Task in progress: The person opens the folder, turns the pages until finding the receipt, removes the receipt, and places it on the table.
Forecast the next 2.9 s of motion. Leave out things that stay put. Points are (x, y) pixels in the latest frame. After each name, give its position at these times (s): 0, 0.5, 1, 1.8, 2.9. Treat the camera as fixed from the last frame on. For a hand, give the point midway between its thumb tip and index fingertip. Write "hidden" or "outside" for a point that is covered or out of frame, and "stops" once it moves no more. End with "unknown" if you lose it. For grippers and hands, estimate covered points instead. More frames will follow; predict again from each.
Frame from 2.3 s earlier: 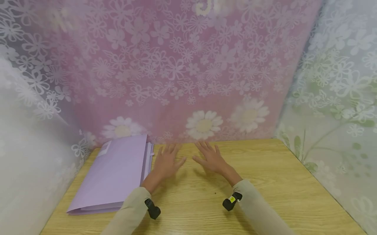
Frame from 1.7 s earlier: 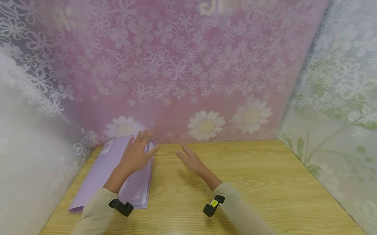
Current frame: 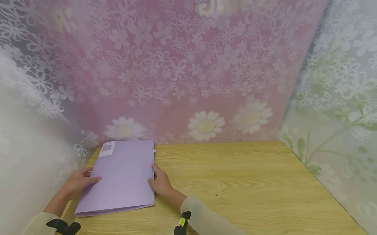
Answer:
purple folder: (123, 176) (137, 176) (169, 173) (188, 172) (188, 173)
left hand: (102, 172) (116, 173) (148, 171) (168, 168) (174, 171)
right hand: (155, 170) (170, 170) (199, 171) (218, 171) (222, 180)

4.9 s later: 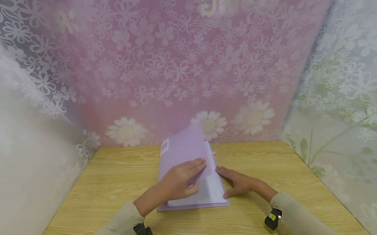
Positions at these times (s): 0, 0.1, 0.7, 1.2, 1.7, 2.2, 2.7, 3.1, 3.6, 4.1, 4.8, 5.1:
purple folder: (186, 163) (183, 157) (161, 174) (160, 175) (160, 176) (163, 176) (164, 175) (161, 171) stops
white printed page: (207, 186) (207, 186) (207, 186) (207, 186) (207, 186) (207, 186) (207, 186) (207, 186) (207, 186) (198, 170) stops
left hand: (205, 173) (201, 167) (141, 154) (110, 174) (125, 184) (133, 183) (146, 177) (170, 176) (187, 186) unknown
right hand: (223, 181) (223, 181) (224, 181) (224, 181) (224, 182) (229, 180) (230, 176) (224, 156) (219, 148) stops

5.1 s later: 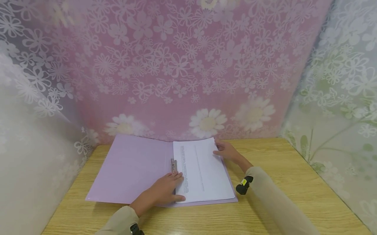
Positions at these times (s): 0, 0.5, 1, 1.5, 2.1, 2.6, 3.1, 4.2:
white printed page: (200, 170) (200, 169) (200, 168) (200, 167) (197, 168) (190, 165) (181, 164) (166, 167)
right hand: (218, 145) (217, 144) (217, 142) (217, 151) (209, 164) (199, 169) (192, 171) (198, 172)

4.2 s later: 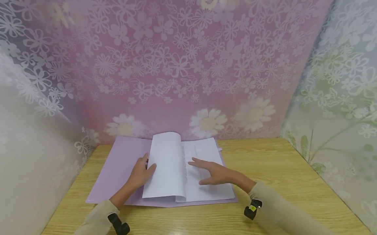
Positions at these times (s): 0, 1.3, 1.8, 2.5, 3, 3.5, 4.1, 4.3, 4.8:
white printed page: (166, 166) (162, 171) stops
left hand: (154, 158) (155, 169) (158, 173) stops
right hand: (198, 172) (219, 167) (220, 153) (217, 143) (216, 143) (215, 140) (219, 145) (218, 149) (213, 151)

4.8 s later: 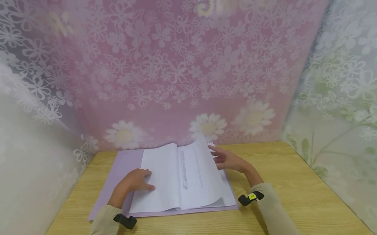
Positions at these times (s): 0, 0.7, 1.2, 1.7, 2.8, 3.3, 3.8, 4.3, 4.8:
white printed page: (200, 174) (196, 174) (188, 169) (172, 169) (164, 174) (161, 177) stops
white printed page: hidden (208, 178) (208, 178) (208, 178) (208, 178) (208, 178) (208, 178) (198, 172) (197, 172)
left hand: (156, 180) (165, 165) (174, 159) (167, 154) (160, 170) (158, 173) (161, 173) (161, 176) (159, 177)
right hand: (213, 156) (204, 158) (195, 167) (188, 175) (202, 156) (217, 146) stops

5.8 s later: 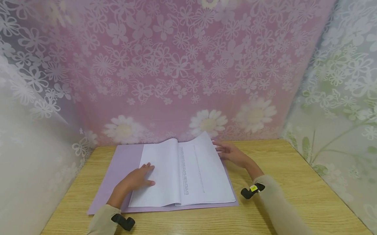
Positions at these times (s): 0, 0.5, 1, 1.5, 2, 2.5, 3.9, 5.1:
white printed page: (203, 170) (201, 169) (198, 169) (197, 167) (192, 166) (189, 166) (170, 169) (161, 174)
right hand: (218, 148) (215, 152) (210, 153) (202, 157) (197, 160) (195, 161) (188, 169) (189, 167)

